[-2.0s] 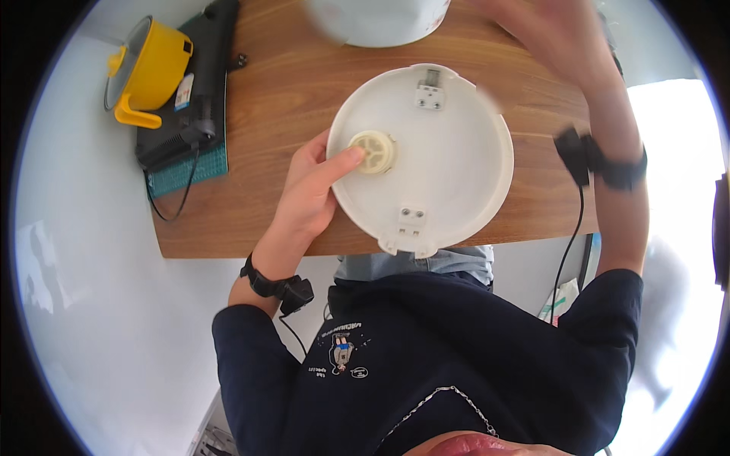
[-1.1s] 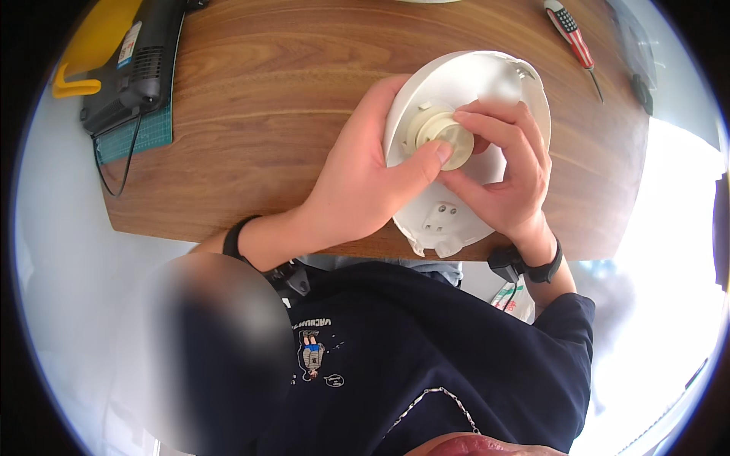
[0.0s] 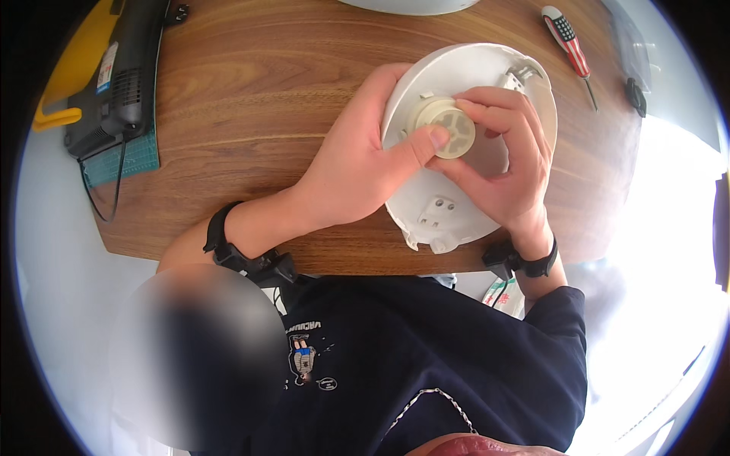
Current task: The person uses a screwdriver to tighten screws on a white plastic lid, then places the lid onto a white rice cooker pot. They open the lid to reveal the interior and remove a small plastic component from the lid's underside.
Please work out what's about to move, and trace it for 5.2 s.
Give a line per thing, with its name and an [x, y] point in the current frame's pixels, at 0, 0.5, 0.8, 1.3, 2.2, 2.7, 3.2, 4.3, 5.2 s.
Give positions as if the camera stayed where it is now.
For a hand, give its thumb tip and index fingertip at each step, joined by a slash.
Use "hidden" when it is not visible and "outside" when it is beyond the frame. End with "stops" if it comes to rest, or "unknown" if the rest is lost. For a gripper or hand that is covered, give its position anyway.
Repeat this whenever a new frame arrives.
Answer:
small cream plastic valve cap: [447, 130] [444, 128] [446, 122] [449, 119] [455, 125] [457, 122] [460, 127] [519, 114] [512, 101]
left hand: [444, 136]/[436, 84] [440, 123]/[431, 83] [438, 113]/[433, 80] [412, 134]/[434, 68] [422, 145]/[440, 76] [427, 147]/[441, 68] [424, 149]/[440, 71] [429, 147]/[440, 75] [423, 138]/[429, 76]
right hand: [434, 159]/[461, 102] [435, 151]/[457, 87] [443, 149]/[459, 87] [439, 144]/[458, 81] [437, 164]/[452, 97] [437, 158]/[454, 95] [432, 164]/[461, 98] [524, 156]/[516, 71] [533, 123]/[511, 70]

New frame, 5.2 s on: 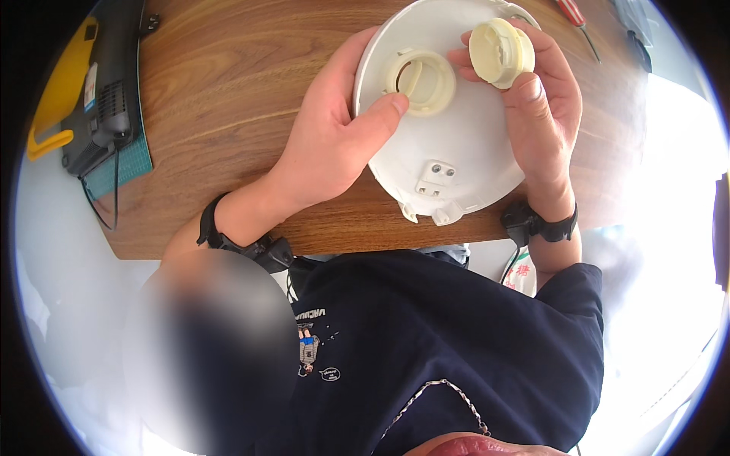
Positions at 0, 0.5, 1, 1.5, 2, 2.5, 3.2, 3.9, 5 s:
small cream plastic valve cap: [501, 52] [497, 52] [498, 47] [490, 60] [504, 61] [512, 93] [470, 61] [440, 83] [437, 86]
left hand: [405, 101]/[406, 38] [405, 106]/[405, 43] [401, 109]/[405, 38] [399, 111]/[407, 37] [403, 109]/[409, 43] [388, 92]/[406, 45] [403, 95]/[425, 45] [401, 96]/[422, 44] [409, 107]/[425, 45]
right hand: [526, 72]/[497, 23] [524, 79]/[490, 21] [533, 75]/[498, 7] [507, 99]/[488, 23] [536, 104]/[500, 30] [539, 144]/[517, 50] [472, 93]/[483, 30] [444, 109]/[452, 58] [431, 115]/[454, 67]

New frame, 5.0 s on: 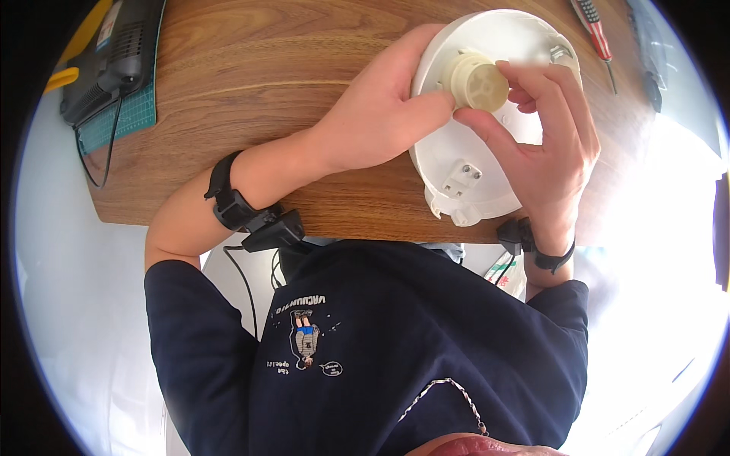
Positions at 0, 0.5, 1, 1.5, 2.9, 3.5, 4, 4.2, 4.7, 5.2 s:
small cream plastic valve cap: [480, 85] [481, 84] [480, 91] [480, 95] [475, 92] [479, 98] [479, 100] [477, 96] [481, 91] [494, 96]
left hand: [449, 100]/[474, 45] [446, 102]/[471, 44] [438, 111]/[469, 48] [431, 127]/[470, 40] [426, 126]/[462, 36] [430, 131]/[462, 37] [428, 128]/[466, 43] [430, 128]/[464, 42] [436, 119]/[462, 35] [439, 119]/[464, 33]
right hand: [467, 112]/[502, 72] [473, 114]/[488, 65] [454, 120]/[496, 82] [452, 108]/[492, 78] [461, 123]/[486, 71] [467, 128]/[492, 75] [470, 129]/[491, 77] [478, 131]/[479, 73] [470, 118]/[495, 65] [479, 118]/[507, 70]

